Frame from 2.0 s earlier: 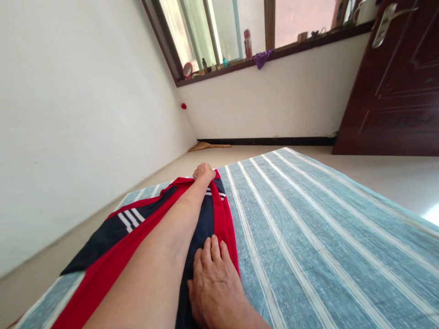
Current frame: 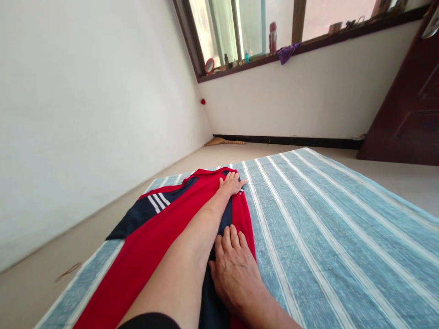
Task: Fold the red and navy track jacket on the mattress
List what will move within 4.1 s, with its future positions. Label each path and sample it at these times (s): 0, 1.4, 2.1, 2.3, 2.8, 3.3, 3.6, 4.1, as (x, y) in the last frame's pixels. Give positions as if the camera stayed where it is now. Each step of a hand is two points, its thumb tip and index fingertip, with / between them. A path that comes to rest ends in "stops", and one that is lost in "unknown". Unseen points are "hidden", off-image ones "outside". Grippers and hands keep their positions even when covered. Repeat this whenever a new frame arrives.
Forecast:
red and navy track jacket: (187, 233) (181, 307) (185, 299) (185, 299) (185, 312) (188, 327) (198, 309) (191, 321)
left hand: (246, 179)/(240, 175) (198, 251)/(197, 240) (203, 230)/(200, 225) (217, 232)/(217, 219) (224, 283)/(219, 254) outside/(235, 317) unknown
right hand: (211, 259)/(218, 236) (213, 273)/(220, 244) (213, 272)/(222, 242) (214, 273)/(223, 242) (217, 272)/(224, 244) (220, 276)/(228, 245) (221, 276)/(227, 247) (223, 273)/(229, 245)

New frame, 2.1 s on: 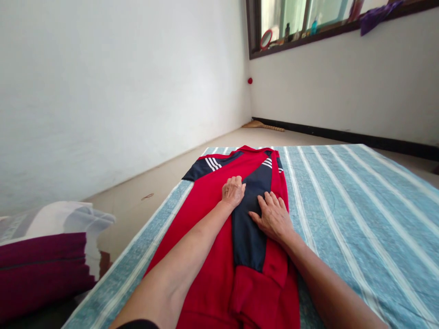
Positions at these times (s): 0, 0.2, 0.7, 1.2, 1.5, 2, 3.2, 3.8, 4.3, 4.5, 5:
red and navy track jacket: (230, 221) (230, 221) (232, 226) (233, 234) (235, 230) (233, 233) (227, 222) (233, 205) (234, 203) (238, 204) (241, 204)
left hand: (245, 186)/(242, 182) (256, 189)/(256, 182) (260, 218)/(257, 202) (280, 273)/(264, 237) unknown
right hand: (251, 212)/(258, 197) (251, 212)/(259, 197) (254, 213)/(259, 199) (254, 217)/(261, 201) (255, 216)/(261, 202) (256, 216)/(262, 202) (251, 217)/(257, 203) (253, 220)/(258, 205) (231, 181)/(234, 179) (222, 163)/(222, 162) (218, 165)/(220, 162)

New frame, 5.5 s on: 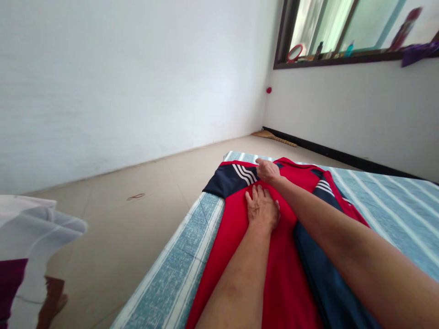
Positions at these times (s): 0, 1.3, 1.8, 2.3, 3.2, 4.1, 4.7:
red and navy track jacket: (288, 238) (282, 235) (280, 236) (277, 234) (277, 234) (280, 236) (282, 238)
right hand: (260, 167)/(258, 163) (264, 178)/(264, 175) (259, 182)/(261, 179) (258, 182)/(261, 178) (257, 182)/(261, 174) (267, 170)/(260, 168) (267, 168)/(266, 168)

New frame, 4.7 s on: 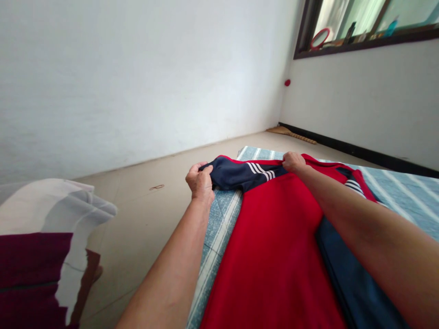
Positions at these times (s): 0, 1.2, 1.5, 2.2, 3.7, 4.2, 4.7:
red and navy track jacket: (300, 238) (299, 238) (299, 238) (337, 263) outside outside outside
left hand: (213, 166)/(207, 162) (212, 166)/(204, 161) (213, 160)/(206, 154) (285, 261)/(307, 248) outside outside unknown
right hand: (285, 163)/(283, 163) (274, 168)/(271, 167) (267, 171)/(269, 171) (361, 179)/(352, 185) outside unknown

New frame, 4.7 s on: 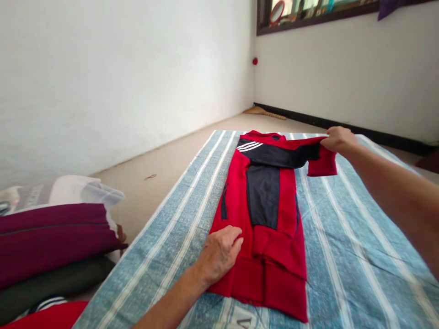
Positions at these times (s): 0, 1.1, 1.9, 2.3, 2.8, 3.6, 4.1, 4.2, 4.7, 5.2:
left hand: (239, 238)/(241, 242) (227, 259)/(233, 241) (233, 266)/(234, 242) (242, 246)/(238, 227) (245, 237)/(236, 215) (246, 207)/(236, 193) (245, 206)/(234, 193) (245, 206)/(234, 193) (236, 168)/(239, 164) (237, 167)/(238, 163)
right hand: (321, 140)/(322, 139) (223, 199)/(225, 185) (224, 191)/(228, 180) (225, 195)/(229, 182) (228, 191)/(232, 186) (242, 165)/(243, 170) (241, 163)/(243, 164) (242, 163)/(243, 164) (240, 163)/(242, 162) (241, 165)/(250, 156)

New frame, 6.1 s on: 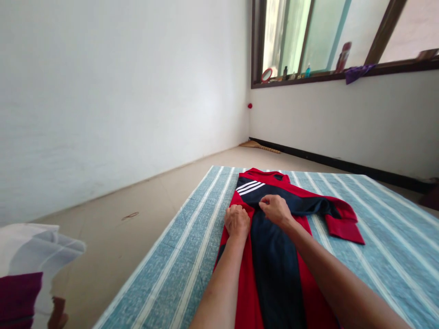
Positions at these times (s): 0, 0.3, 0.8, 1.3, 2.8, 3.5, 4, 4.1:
red and navy track jacket: (273, 254) (273, 251) (272, 249) (275, 242) (270, 244) (271, 245) (271, 237) (270, 236)
left hand: (242, 211)/(243, 212) (245, 214)/(246, 208) (245, 214)/(245, 203) (245, 215)/(246, 205) (245, 210)/(244, 202) (237, 204)/(238, 199) (314, 238)/(304, 230) (310, 238)/(301, 229)
right hand: (261, 205)/(259, 207) (270, 205)/(266, 204) (265, 202)/(266, 203) (267, 184)/(270, 182) (341, 198)/(340, 198) (335, 207)/(337, 198) (334, 200)/(334, 192) (334, 201)/(335, 193)

